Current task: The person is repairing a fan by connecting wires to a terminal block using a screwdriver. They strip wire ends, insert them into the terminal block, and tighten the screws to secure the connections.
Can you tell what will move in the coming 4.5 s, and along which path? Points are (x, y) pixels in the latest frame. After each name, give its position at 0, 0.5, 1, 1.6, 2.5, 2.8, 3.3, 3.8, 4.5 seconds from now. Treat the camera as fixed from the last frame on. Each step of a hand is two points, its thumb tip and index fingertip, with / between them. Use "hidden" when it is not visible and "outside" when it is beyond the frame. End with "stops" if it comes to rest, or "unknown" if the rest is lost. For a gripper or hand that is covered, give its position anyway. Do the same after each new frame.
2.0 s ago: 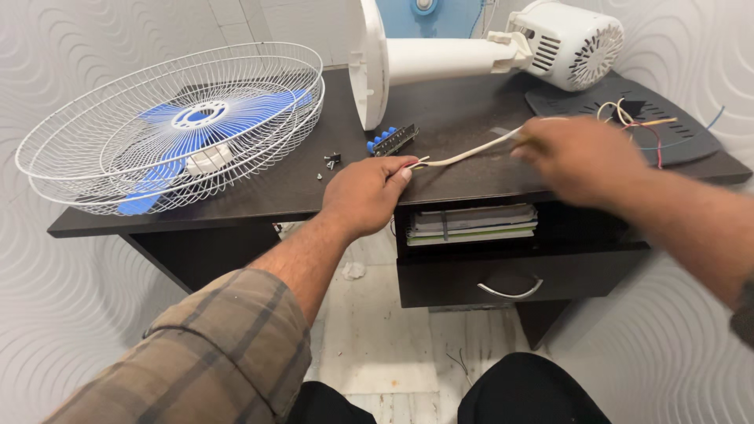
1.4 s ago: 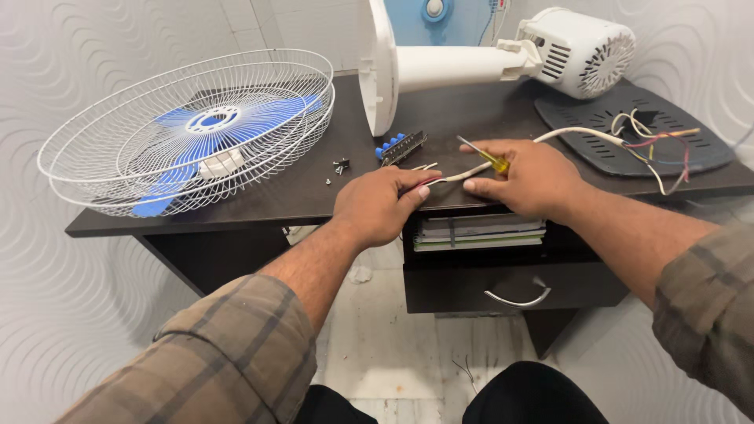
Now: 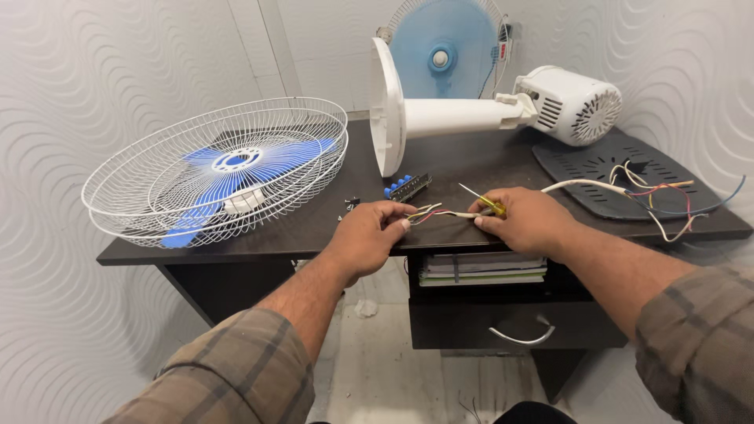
yellow-handled screwdriver: (489, 204) (490, 201) (491, 200) (501, 203) (472, 200) (472, 199) (470, 203) (473, 197) (482, 186)
white sheathed cable with coloured wires: (551, 187) (553, 191) (559, 193) (568, 182) (552, 195) (550, 194) (548, 199) (552, 197) (566, 197)
left hand: (407, 226)/(414, 215) (408, 217)/(405, 223) (409, 209)/(410, 224) (413, 230)/(408, 233) (422, 218)/(427, 223) (424, 224)/(427, 225) (436, 223)/(437, 221) (428, 209)/(427, 224) (429, 194)/(421, 223)
right hand: (478, 223)/(477, 215) (475, 221)/(478, 218) (472, 221)/(475, 218) (492, 216)/(502, 208) (452, 217)/(447, 215) (455, 220)/(455, 219) (452, 217)/(454, 225) (455, 216)/(457, 218) (463, 203)/(470, 209)

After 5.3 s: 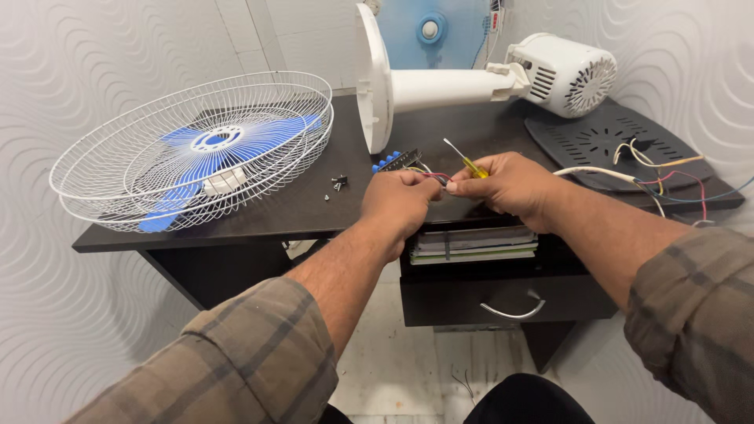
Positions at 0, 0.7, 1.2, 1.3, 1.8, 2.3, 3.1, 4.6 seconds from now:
white sheathed cable with coloured wires: (562, 172) (558, 170) (549, 166) (548, 165) (548, 166) (562, 169) (563, 173) (546, 156)
left hand: (438, 190)/(440, 195) (427, 176)/(429, 193) (426, 178)/(426, 190) (434, 176)/(421, 169) (441, 177)/(435, 173) (413, 176)/(422, 186) (430, 178)/(429, 185) (426, 181)/(424, 190)

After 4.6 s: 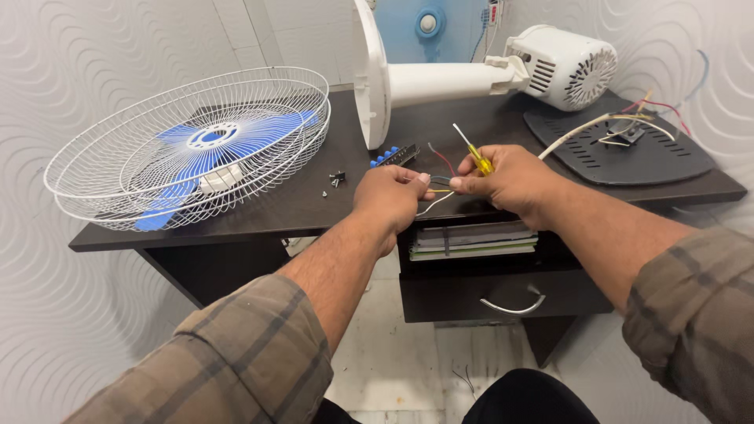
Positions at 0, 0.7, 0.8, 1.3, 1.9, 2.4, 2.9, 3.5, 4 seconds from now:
yellow-handled screwdriver: (478, 158) (491, 150) (488, 151) (480, 160) (487, 151) (492, 152) (483, 165) (485, 163) (472, 173)
white sheathed cable with coloured wires: (547, 152) (568, 167) (567, 166) (563, 169) (568, 170) (568, 166) (563, 170) (564, 171) (557, 172)
left hand: (425, 178)/(424, 187) (430, 190)/(420, 180) (431, 190)/(419, 181) (425, 184)/(414, 177) (430, 189)/(421, 182) (419, 183)/(417, 179) (417, 179)/(417, 177) (437, 157)/(435, 177) (438, 159)/(442, 175)
right hand: (452, 184)/(461, 177) (471, 167)/(476, 168) (468, 169)/(474, 165) (453, 183)/(460, 183) (464, 167)/(469, 169) (468, 172)/(473, 172) (467, 197)/(465, 182) (466, 194)/(455, 170) (459, 195)/(449, 184)

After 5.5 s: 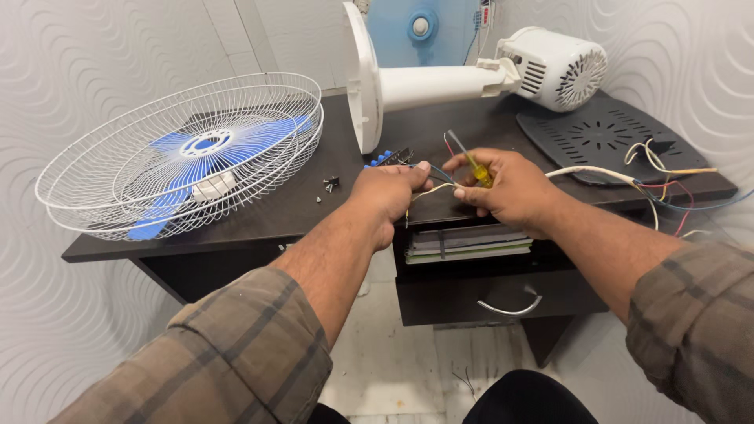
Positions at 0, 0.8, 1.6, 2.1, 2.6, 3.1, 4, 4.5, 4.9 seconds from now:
yellow-handled screwdriver: (477, 170) (485, 159) (479, 170) (480, 168) (488, 155) (490, 156) (485, 155) (471, 155) (473, 157)
white sheathed cable with coloured wires: (554, 172) (573, 169) (577, 179) (458, 189) (461, 172) (464, 170) (457, 170) (457, 176) (455, 179)
left hand: (427, 165)/(427, 185) (426, 170)/(428, 184) (425, 170)/(428, 186) (415, 164)/(422, 180) (429, 168)/(421, 176) (417, 171)/(411, 184) (457, 192)/(427, 148) (468, 195)/(450, 180) (458, 195)/(445, 177)
right hand: (455, 196)/(446, 173) (468, 176)/(461, 182) (458, 198)/(450, 187) (462, 196)/(451, 188) (465, 176)/(463, 173) (465, 175)/(465, 172) (459, 174)/(462, 172) (463, 179)/(461, 175) (453, 179)/(463, 180)

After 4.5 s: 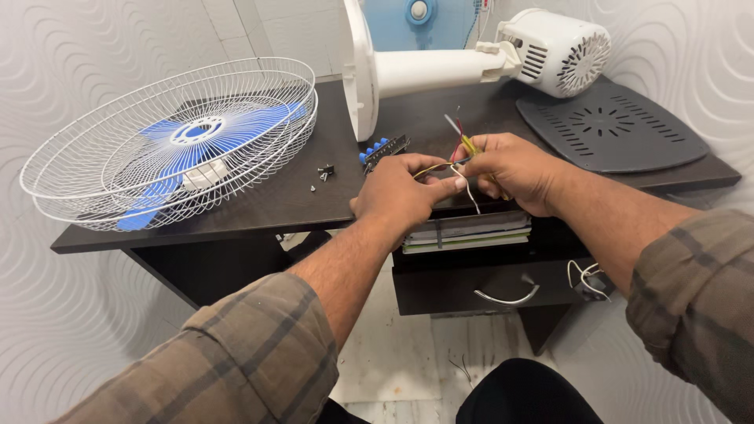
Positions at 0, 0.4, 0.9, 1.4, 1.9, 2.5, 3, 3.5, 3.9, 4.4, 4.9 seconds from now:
yellow-handled screwdriver: (469, 145) (471, 147) (472, 158) (476, 156) (474, 161) (478, 153) (481, 156) (533, 141) (588, 144) (647, 125) (651, 38)
white sheathed cable with coloured wires: (455, 166) (452, 169) (455, 175) (457, 178) (459, 183) (457, 173) (466, 172) (519, 153) (549, 149) (556, 152) (522, 85)
left hand: (466, 185)/(448, 171) (456, 186)/(442, 167) (433, 167)/(437, 186) (429, 164)/(430, 182) (438, 173)/(410, 176) (449, 178)/(443, 197) (428, 177)/(424, 192) (395, 159)/(396, 177) (391, 158)/(395, 176) (383, 155)/(391, 170) (401, 171)/(403, 182)
right hand: (461, 169)/(459, 166) (451, 170)/(461, 171) (456, 182)/(457, 178) (461, 185)/(455, 178) (461, 191)/(448, 180) (459, 179)/(454, 171) (460, 185)/(451, 157) (543, 162)/(532, 145) (589, 173)/(598, 157) (626, 149)/(651, 157) (632, 76)/(643, 64)

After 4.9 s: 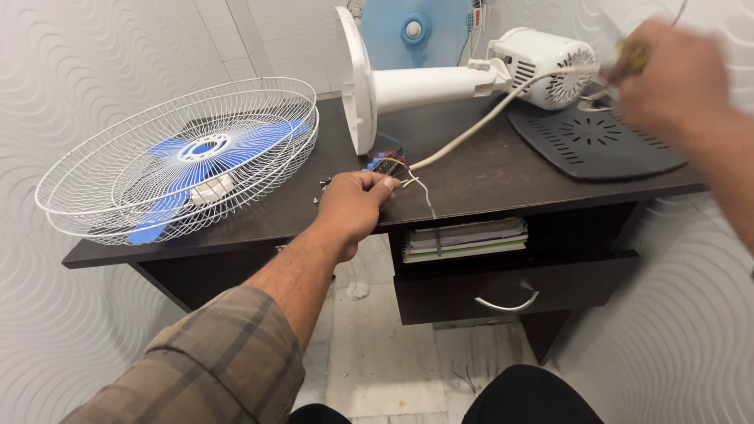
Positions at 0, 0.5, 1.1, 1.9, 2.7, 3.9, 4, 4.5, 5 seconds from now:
yellow-handled screwdriver: (630, 53) (581, 109) (462, 175) (485, 161) (498, 150) (493, 156) stops
white sheathed cable with coloured wires: (509, 99) (524, 143) (526, 153) (542, 145) (552, 141) stops
left hand: (395, 182)/(398, 193) (392, 187)/(400, 182) (406, 192)/(414, 186) (405, 187)/(405, 199) (391, 188)/(395, 181) (398, 186)/(398, 196) stops
right hand: (615, 88)/(624, 77) (594, 119)/(583, 108) (443, 191)/(443, 193) (468, 181)/(467, 178) (477, 166)/(477, 171) (473, 174)/(470, 174) stops

